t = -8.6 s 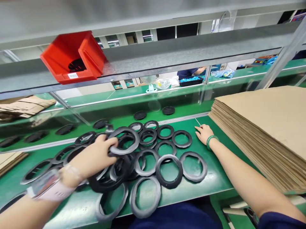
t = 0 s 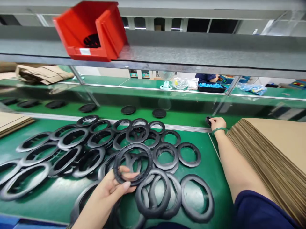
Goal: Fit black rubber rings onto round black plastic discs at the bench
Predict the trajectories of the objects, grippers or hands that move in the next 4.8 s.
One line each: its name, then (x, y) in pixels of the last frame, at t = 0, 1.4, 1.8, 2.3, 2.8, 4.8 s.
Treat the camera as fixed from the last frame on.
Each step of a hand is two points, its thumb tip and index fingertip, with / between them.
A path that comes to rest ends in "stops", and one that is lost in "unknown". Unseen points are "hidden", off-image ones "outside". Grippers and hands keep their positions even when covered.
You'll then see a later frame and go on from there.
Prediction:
black rubber ring: (133, 164) (152, 191) (152, 191) (153, 192) (154, 190) (197, 116)
round black plastic disc: (209, 121) (155, 193) (155, 193) (156, 193) (156, 192) (197, 116)
left hand: (128, 181)/(125, 172) (158, 214)/(150, 186) (156, 215)/(149, 184) (158, 214)/(149, 189) (156, 213)/(147, 188) unknown
right hand: (210, 119)/(211, 119) (157, 199)/(156, 191) (158, 200)/(157, 195) (158, 199)/(158, 195) (159, 195)/(154, 183) (189, 124)/(191, 117)

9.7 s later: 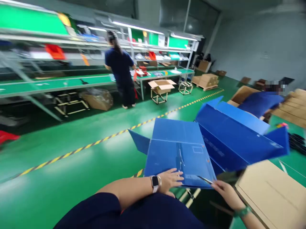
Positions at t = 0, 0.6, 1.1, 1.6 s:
slim utility knife: (206, 181) (208, 181) (193, 176) (189, 170)
left hand: (174, 198)/(181, 185) (174, 193)/(174, 186) (183, 164)/(179, 166) (183, 160)/(179, 162)
right hand: (209, 183)/(210, 188) (207, 188)/(203, 188) (196, 184)/(193, 184) (191, 175)/(189, 174)

